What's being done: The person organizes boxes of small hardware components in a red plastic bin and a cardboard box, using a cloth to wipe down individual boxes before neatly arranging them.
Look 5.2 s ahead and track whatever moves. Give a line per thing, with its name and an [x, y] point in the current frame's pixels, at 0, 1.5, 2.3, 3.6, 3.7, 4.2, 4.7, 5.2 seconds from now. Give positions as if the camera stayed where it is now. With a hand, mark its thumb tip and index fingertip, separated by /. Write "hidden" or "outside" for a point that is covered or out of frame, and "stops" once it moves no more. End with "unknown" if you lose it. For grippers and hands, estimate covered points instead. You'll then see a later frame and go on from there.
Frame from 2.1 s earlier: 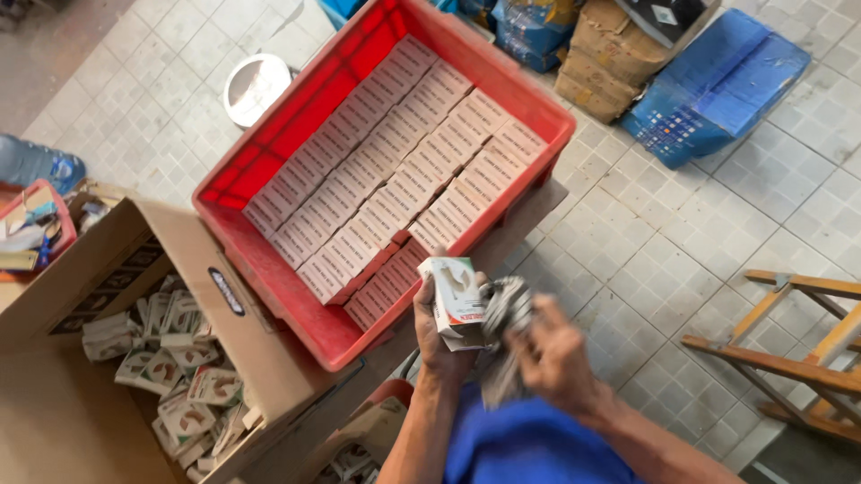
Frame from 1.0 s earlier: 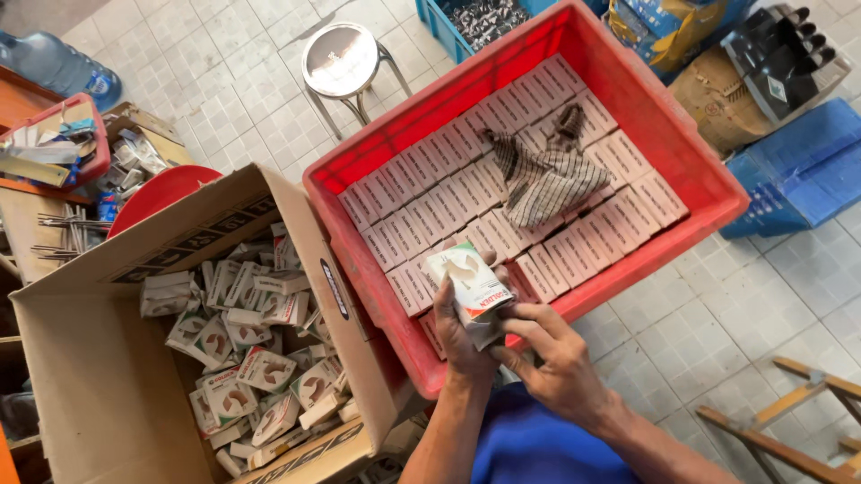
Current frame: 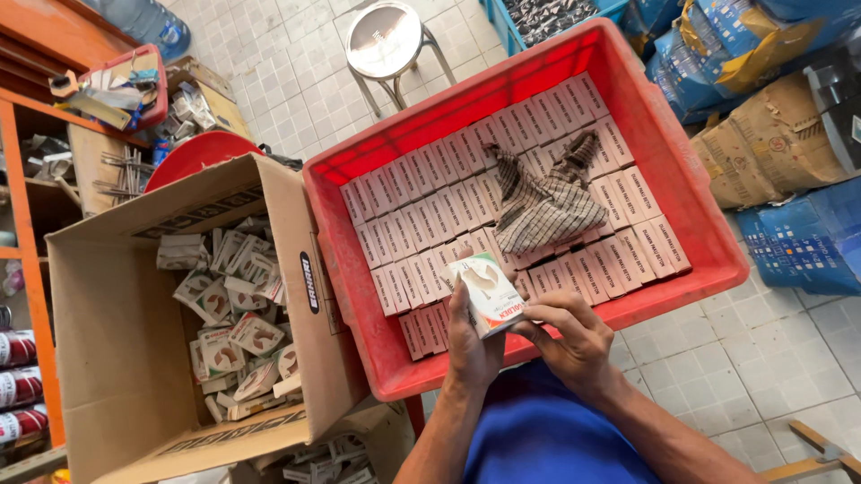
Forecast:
checkered cloth: [545, 204] [545, 204] [545, 204] [545, 204] [545, 204] [545, 204] [545, 204] [520, 175]
small white hardware box: [487, 293] [438, 312] [446, 314] [501, 302] stops
left hand: [462, 289]/[489, 262] [425, 307]/[442, 287] [438, 311]/[455, 292] [516, 314]/[501, 311] [520, 319]/[501, 313] [378, 337]/[383, 343] [313, 357]/[304, 355] [256, 375]/[245, 355]
right hand: [516, 327]/[523, 318] [478, 340]/[462, 338] [481, 332]/[480, 324] [541, 312]/[535, 287] [541, 311]/[534, 285] [517, 285]/[514, 268] [480, 306]/[482, 291] [501, 217]/[511, 197]

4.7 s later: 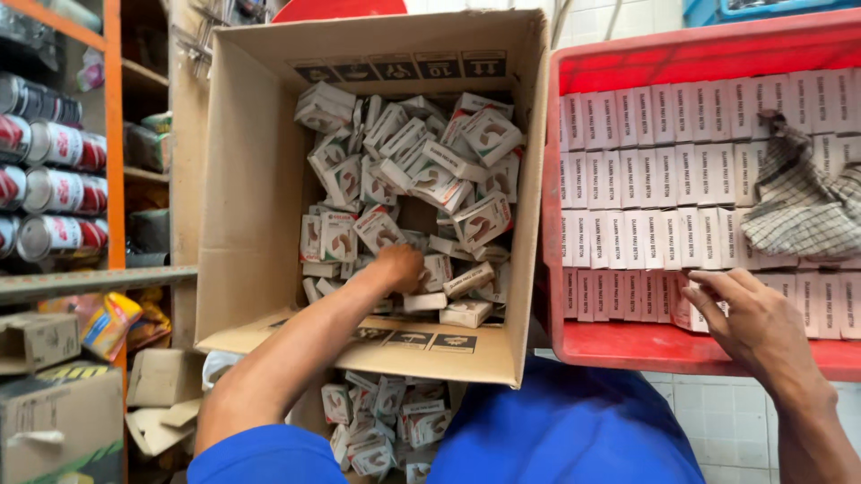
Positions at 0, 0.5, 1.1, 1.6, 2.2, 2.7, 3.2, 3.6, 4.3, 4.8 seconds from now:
checkered cloth: [803, 204] [804, 165] outside outside outside [648, 315] [695, 265] [747, 215] [799, 147] [799, 147]
small white hardware box: hidden [486, 268] outside [782, 364] [840, 408] [697, 280] [664, 280] [701, 289] [672, 314] [649, 305]
left hand: [432, 281]/[417, 274] [491, 303]/[471, 273] outside [787, 318]/[796, 312] outside/[845, 391] [677, 284]/[716, 292] [656, 262]/[656, 246] [725, 266]/[704, 251] [703, 312]/[629, 289] [664, 298]/[641, 297]
right hand: [691, 299]/[693, 282] [753, 207]/[770, 187] outside outside outside [692, 395]/[700, 364] [710, 317]/[720, 296] [783, 258]/[795, 228] [828, 249]/[836, 226] [808, 245]/[811, 226]

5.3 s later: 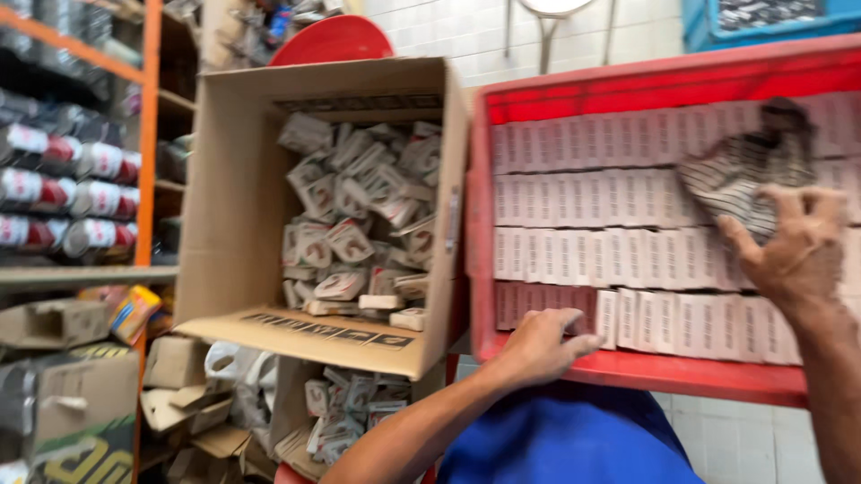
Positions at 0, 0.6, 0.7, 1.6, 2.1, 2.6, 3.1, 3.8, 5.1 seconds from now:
checkered cloth: [747, 172] [676, 275] [661, 299] [662, 407] [774, 435] [766, 417] [719, 452] [604, 390] [779, 185]
small white hardware box: hidden hidden hidden [659, 385] outside outside outside [592, 355] [589, 318]
left hand: [598, 344]/[579, 337] [402, 278]/[405, 247] [406, 268]/[411, 258] [621, 348]/[719, 400] [794, 468]/[787, 465] outside outside [544, 326]/[606, 331] [602, 319]/[578, 323]
right hand: [723, 231]/[760, 195] [673, 284]/[684, 278] [662, 313]/[670, 309] outside/[660, 474] outside outside/[859, 482] outside [615, 444]/[606, 432] [728, 285]/[752, 257]

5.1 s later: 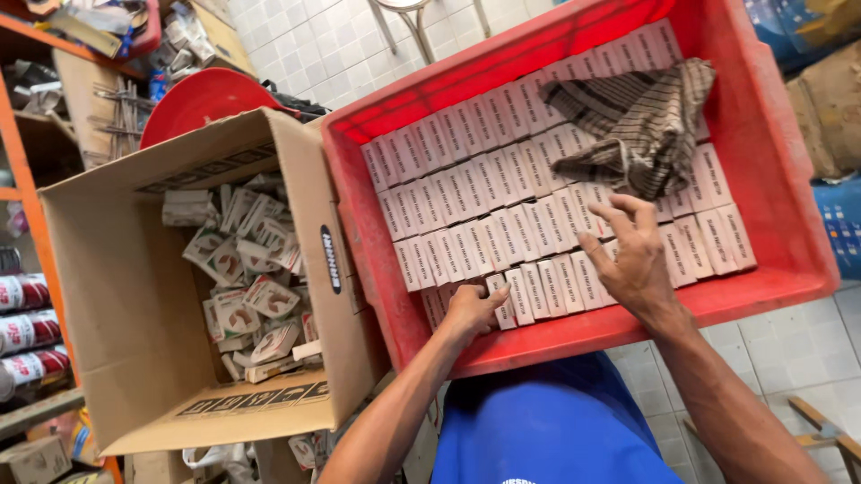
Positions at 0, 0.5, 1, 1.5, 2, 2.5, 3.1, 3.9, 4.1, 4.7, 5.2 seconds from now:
checkered cloth: [639, 130] [639, 130] [617, 245] [543, 297] [608, 409] outside [689, 483] outside [668, 454] [602, 418] [546, 357]
small white hardware box: hidden hidden hidden [282, 366] [595, 401] outside outside outside [621, 463] [552, 420] [495, 361]
left hand: [512, 299]/[497, 307] [249, 330]/[242, 364] [330, 342]/[324, 322] [277, 394]/[262, 372] [558, 412]/[611, 370] outside/[717, 457] outside outside/[631, 423] [596, 477]/[639, 445] [553, 389]/[559, 403] [519, 392]/[493, 335]

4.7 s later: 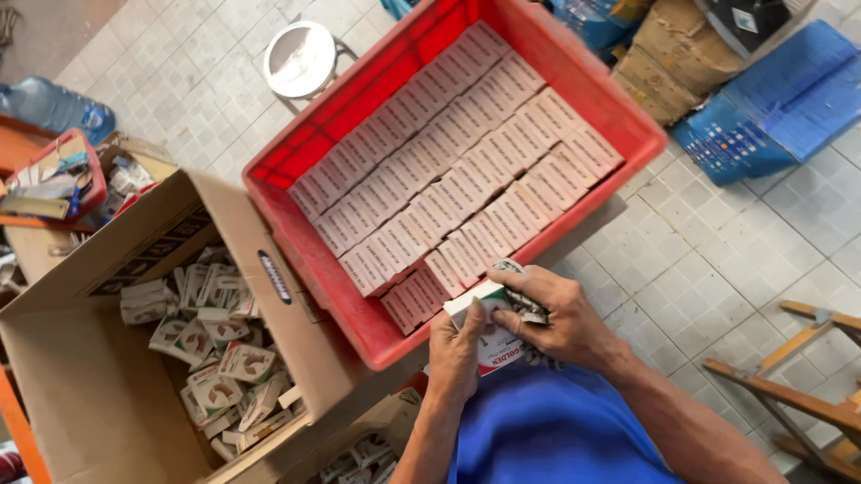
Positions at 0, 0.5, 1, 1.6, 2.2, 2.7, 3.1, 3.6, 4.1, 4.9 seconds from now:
checkered cloth: [525, 307] [467, 285] [491, 151] [501, 95] [511, 141] [526, 246] [510, 243] [365, 381] [600, 336] [647, 363]
small white hardware box: [487, 327] [426, 299] [396, 303] [431, 288] [429, 284] stops
small white hardware box: hidden hidden hidden hidden hidden hidden [245, 363] [354, 328] [568, 363] [594, 388]
left hand: [482, 304]/[495, 318] [442, 304]/[414, 274] [387, 280]/[389, 313] [439, 282]/[431, 301] [227, 358]/[228, 372] [304, 349]/[308, 350] [253, 362]/[259, 359] [292, 341]/[356, 279] [550, 323]/[561, 299] [576, 343]/[591, 328]
right hand: [495, 323]/[487, 279] [434, 266]/[423, 260] [477, 156]/[478, 123] [499, 146]/[507, 109] [471, 140]/[476, 112] [517, 250]/[533, 232] [502, 240]/[521, 229] [387, 411]/[373, 378] [602, 355]/[594, 329] [643, 376]/[628, 348]

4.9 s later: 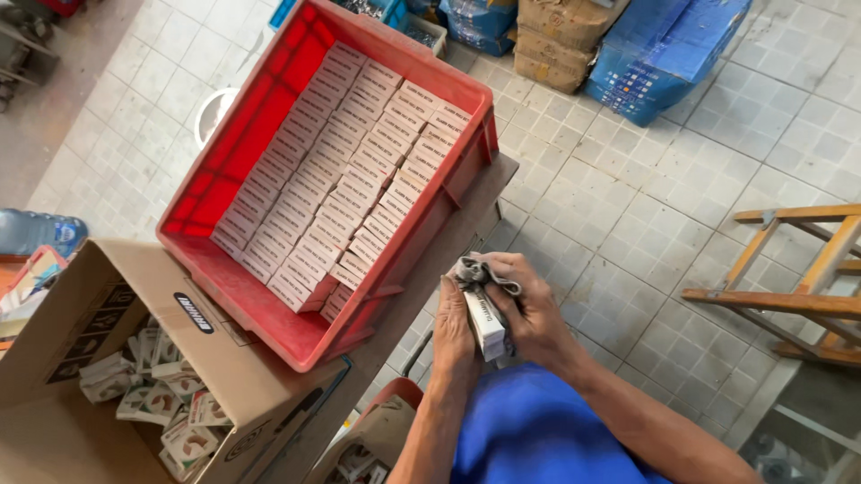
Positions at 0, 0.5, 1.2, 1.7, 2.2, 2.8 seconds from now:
checkered cloth: [482, 277] [460, 328] [485, 340] [531, 287] [506, 316] [365, 322]
small white hardware box: [486, 323] [462, 306] [438, 303] [469, 357] [460, 314] [409, 307]
left hand: [454, 286]/[476, 271] [442, 293]/[465, 278] [410, 276]/[445, 277] [500, 391]/[479, 274] [443, 302]/[460, 271] [360, 295]/[377, 287]
right hand: [488, 291]/[476, 272] [474, 343]/[449, 316] [493, 366]/[474, 343] [546, 305]/[515, 286] [517, 348]/[494, 315] [385, 368]/[360, 332]

